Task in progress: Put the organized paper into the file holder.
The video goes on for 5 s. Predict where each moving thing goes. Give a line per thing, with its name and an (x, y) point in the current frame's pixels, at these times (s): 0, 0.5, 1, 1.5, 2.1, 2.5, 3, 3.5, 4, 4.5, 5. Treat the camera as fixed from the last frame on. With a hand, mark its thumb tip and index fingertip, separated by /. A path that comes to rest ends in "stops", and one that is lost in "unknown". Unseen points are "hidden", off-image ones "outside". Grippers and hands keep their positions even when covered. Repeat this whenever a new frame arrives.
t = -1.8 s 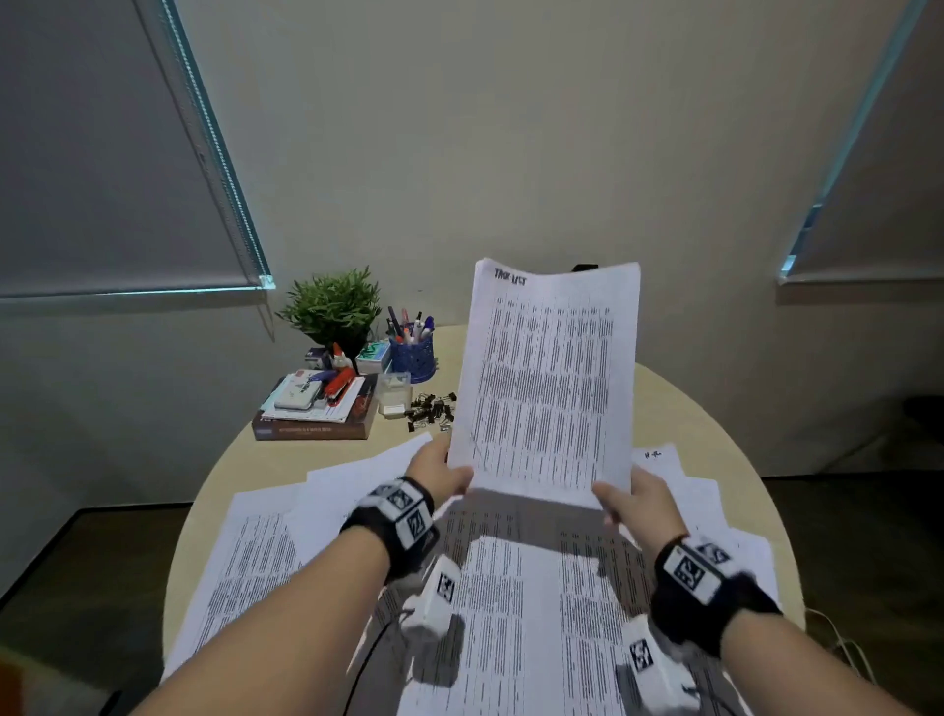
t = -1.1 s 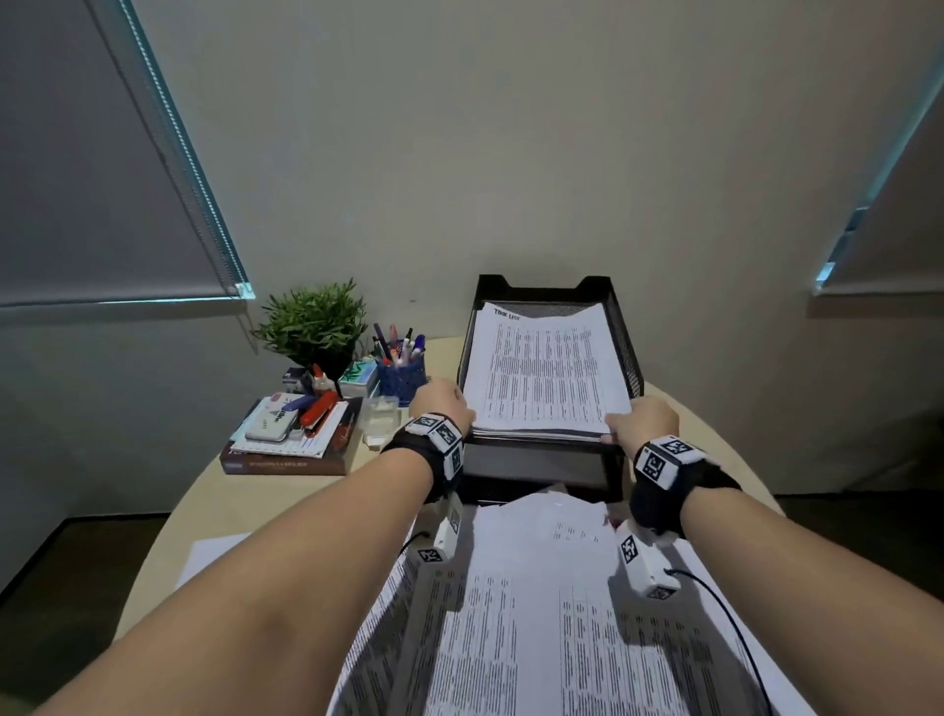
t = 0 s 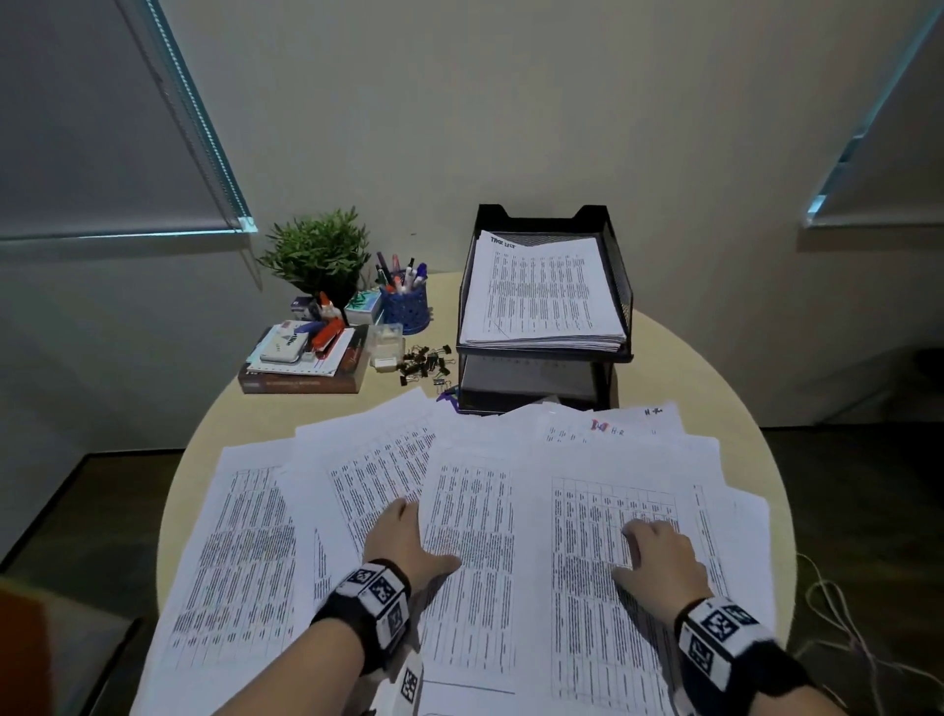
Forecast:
stack of printed table sheets: (608, 583) (618, 593) (595, 616) (593, 613) (500, 590) (565, 605) (548, 598) (544, 589) (561, 583) (498, 581) (502, 575)
left hand: (461, 548)/(410, 492) (456, 556)/(419, 499) (454, 556)/(413, 506) (523, 556)/(498, 524) (422, 544)/(422, 530) (487, 529)/(492, 549) (427, 556)/(427, 550) (376, 535)/(379, 527) (354, 539)/(322, 534) (352, 541)/(319, 531) (313, 496)/(316, 478)
right hand: (607, 561)/(621, 523) (632, 576)/(687, 527) (639, 597)/(671, 573) (645, 581)/(680, 524) (663, 580)/(665, 542) (638, 579)/(676, 576) (635, 570)/(663, 581) (639, 574)/(664, 579) (627, 594)/(631, 566) (554, 582)/(558, 563) (572, 581)/(572, 557)

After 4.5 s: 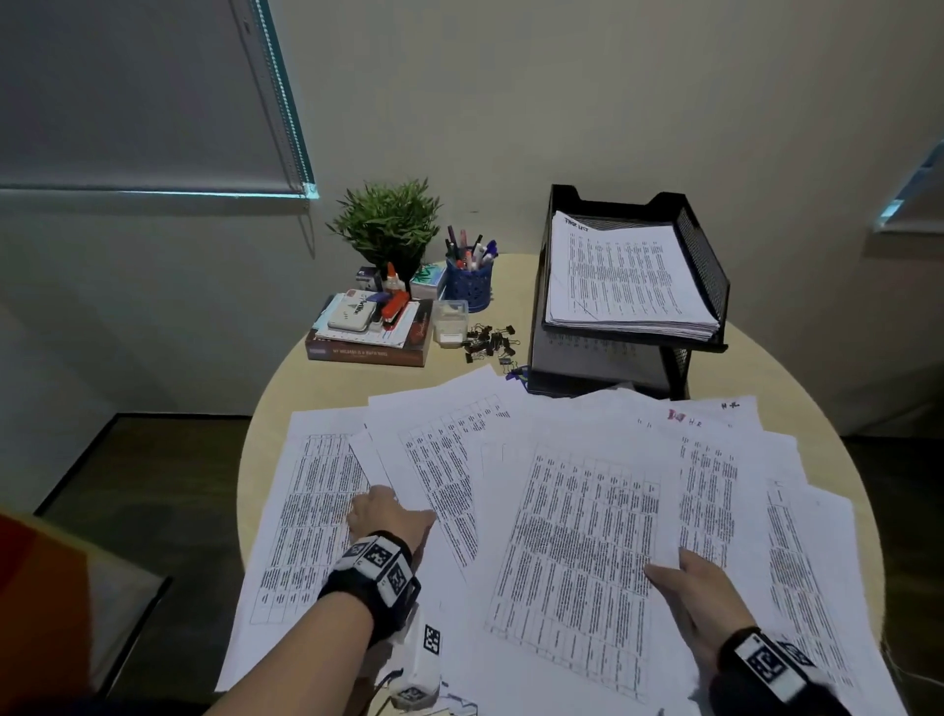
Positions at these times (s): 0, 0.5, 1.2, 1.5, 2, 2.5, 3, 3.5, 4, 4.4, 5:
stack of printed table sheets: (578, 561) (588, 555) (585, 501) (573, 534) (579, 537) (573, 534) (577, 533) (556, 520) (507, 482) (519, 517) (552, 489)
left hand: (432, 511)/(394, 500) (398, 464)/(397, 446) (384, 468)/(393, 457) (476, 487)/(466, 480) (445, 487)/(410, 472) (433, 488)/(436, 489) (453, 489)/(442, 498) (339, 422)/(350, 423) (365, 408)/(377, 408) (440, 467)/(419, 453) (474, 464)/(478, 453)
right hand: (641, 566)/(641, 548) (658, 566)/(652, 543) (662, 513)/(651, 503) (643, 535)/(634, 518) (635, 556)/(632, 515) (634, 556)/(631, 526) (633, 551)/(637, 526) (640, 555)/(647, 526) (622, 540)/(620, 521) (623, 493)/(629, 506) (603, 505)/(604, 495)

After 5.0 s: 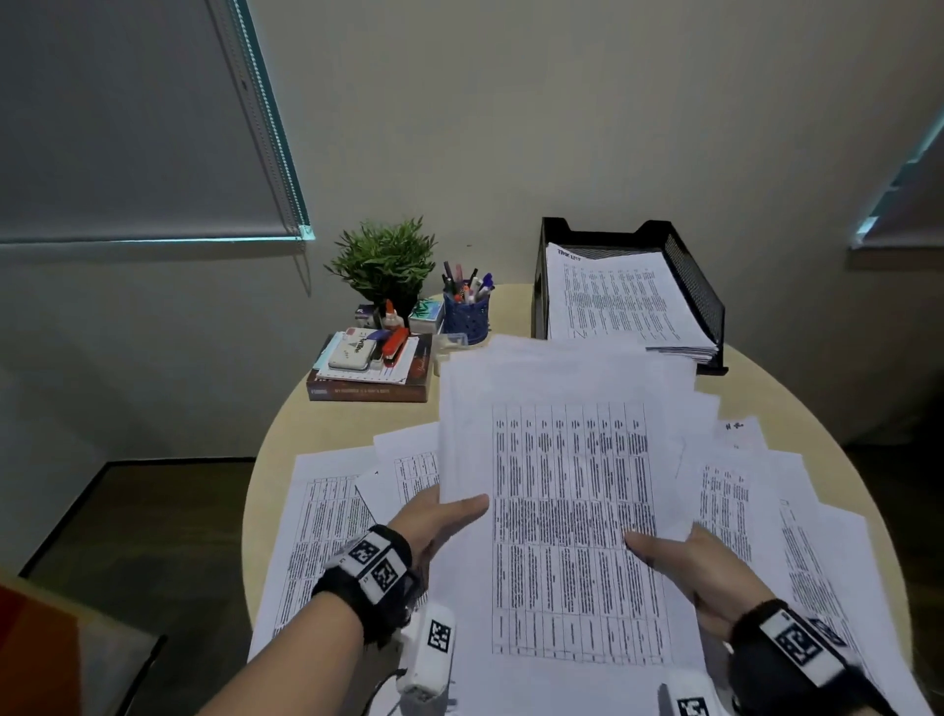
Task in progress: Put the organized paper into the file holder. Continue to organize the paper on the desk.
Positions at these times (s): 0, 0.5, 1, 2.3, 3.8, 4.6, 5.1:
stack of printed table sheets: (568, 524) (568, 434) (580, 427) (576, 420) (617, 533) (612, 427) (609, 394)
left hand: (487, 503)/(489, 490) (511, 422)/(496, 388) (521, 379)/(493, 362) (535, 369)/(518, 339) (584, 565)/(539, 538) (545, 475)/(543, 463) (549, 403)/(550, 394)
right hand: (622, 539)/(621, 528) (632, 429)/(638, 387) (637, 406)/(640, 382) (658, 397)/(699, 342) (661, 562)/(666, 555) (687, 493)/(674, 485) (663, 417)/(658, 411)

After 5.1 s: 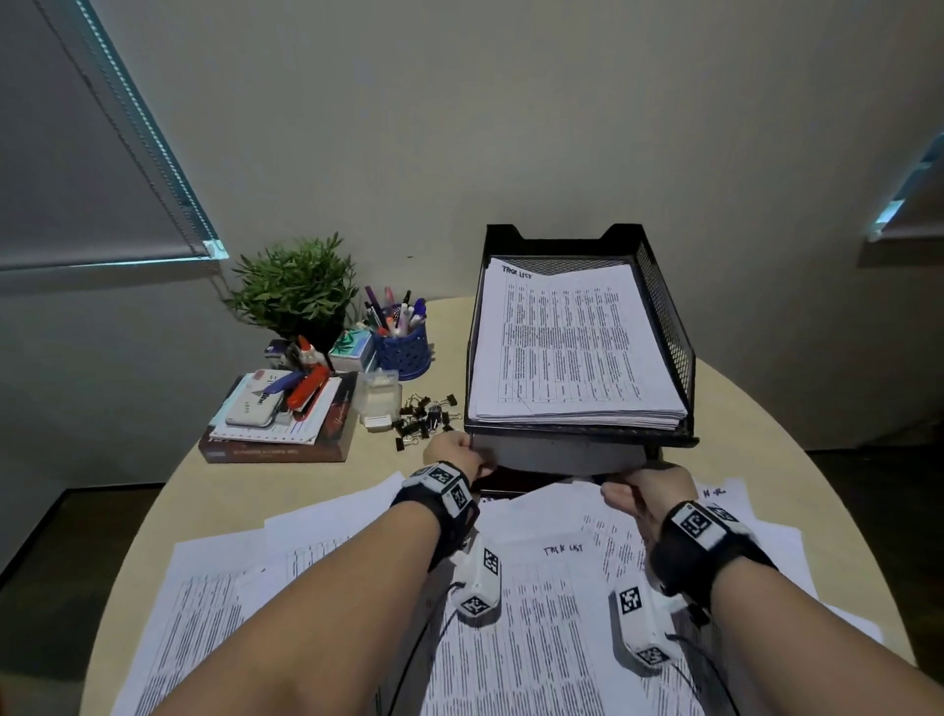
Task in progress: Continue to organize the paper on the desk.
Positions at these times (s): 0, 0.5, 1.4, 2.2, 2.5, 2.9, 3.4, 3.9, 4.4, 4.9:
paper stack marked H.R.: (524, 650) (524, 650) (524, 650) (477, 631) (479, 627) (464, 632) (577, 633) (518, 609) (496, 594) (475, 575)
left hand: (487, 463)/(485, 456) (463, 470)/(465, 464) (426, 706)/(397, 622) (369, 680)/(364, 679) (375, 696)/(378, 685) (372, 690)/(376, 677) (496, 698)/(484, 694) (475, 702)/(470, 698) (451, 692)/(444, 679) (449, 670)/(428, 668)
right hand: (625, 482)/(618, 476) (644, 515)/(641, 503) (606, 710)/(631, 668) outside/(771, 680) outside/(770, 667) outside/(876, 699) outside/(762, 707) outside/(832, 694) outside/(789, 689) (940, 672)/(930, 652)

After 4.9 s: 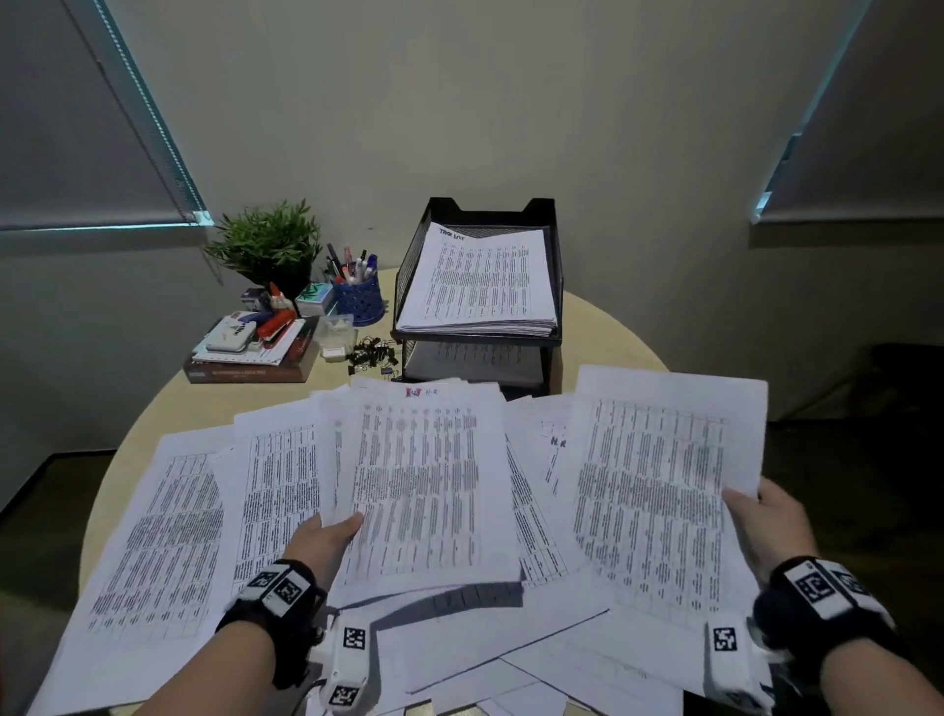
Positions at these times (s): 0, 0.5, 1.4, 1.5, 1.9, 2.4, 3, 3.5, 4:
paper stack marked H.R.: (417, 490) (357, 435) (453, 499) (462, 500) (468, 507) (466, 509) (455, 515) (497, 520) (455, 508)
left hand: (370, 502)/(358, 512) (313, 487)/(307, 498) (391, 511)/(387, 509) (401, 510)/(398, 507) (404, 523)/(404, 522) (404, 523)/(400, 524) (411, 514)/(393, 520) (399, 490)/(367, 504) (395, 524)/(393, 509)
right hand: (714, 490)/(710, 479) (748, 411)/(740, 398) (621, 506)/(658, 473) (633, 519)/(677, 476) (671, 519)/(677, 506) (725, 443)/(722, 437) (679, 371)/(683, 360) (578, 482)/(590, 460) (520, 461)/(542, 451)

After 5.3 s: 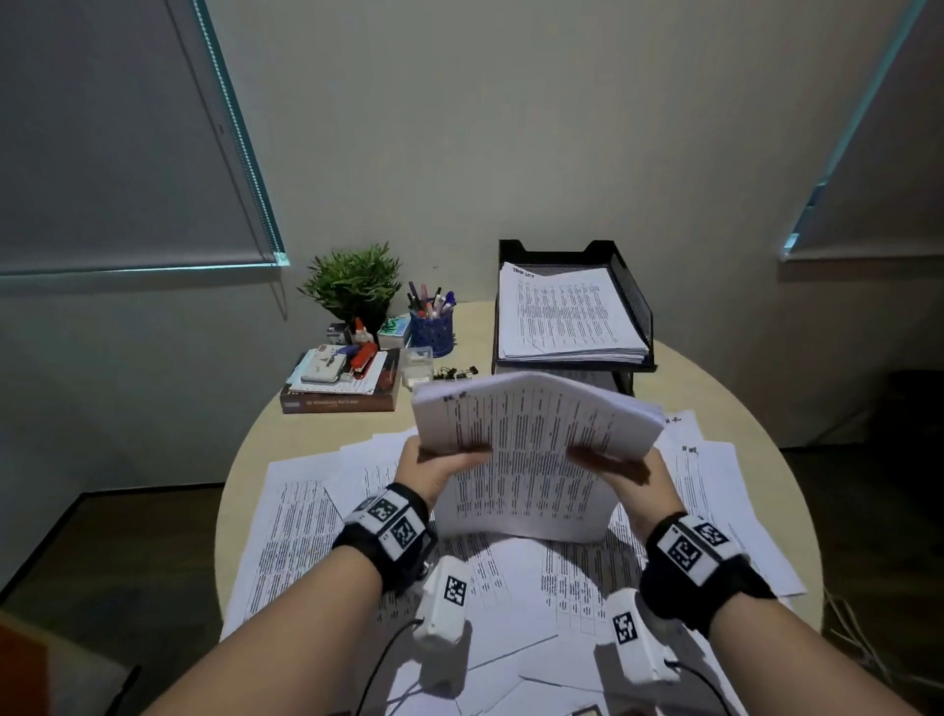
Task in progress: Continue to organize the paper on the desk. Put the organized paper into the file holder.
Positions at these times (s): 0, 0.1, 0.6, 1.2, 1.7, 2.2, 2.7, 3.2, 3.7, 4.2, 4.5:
paper stack marked H.R.: (531, 458) (531, 440) (532, 446) (552, 417) (575, 281) (564, 305) stops
printed table sheet: (372, 480) (372, 480) (372, 480) (372, 480) (372, 480) (372, 480) (372, 480) (372, 480) (415, 473) (403, 461) (417, 448)
printed table sheet: (578, 583) (578, 583) (578, 583) (578, 583) (578, 583) (578, 583) (578, 583) (578, 583) (578, 583) (602, 568) (593, 550)
left hand: (492, 458)/(480, 431) (494, 443)/(478, 410) (480, 513)/(469, 511) (478, 485)/(482, 486) (517, 334)/(517, 323) (513, 340)/(502, 339) (491, 420)/(475, 418) (409, 549)/(395, 522) (391, 552)/(341, 521) (373, 543)/(361, 552) (411, 546)/(398, 553)
right hand: (565, 455)/(575, 432) (573, 437)/(582, 416) (566, 499)/(573, 505) (590, 493)/(587, 495) (628, 332)/(620, 317) (627, 336)/(626, 340) (614, 395)/(618, 389) (609, 555)/(631, 525) (614, 564)/(681, 545) (668, 569)/(672, 562) (638, 570)/(651, 568)

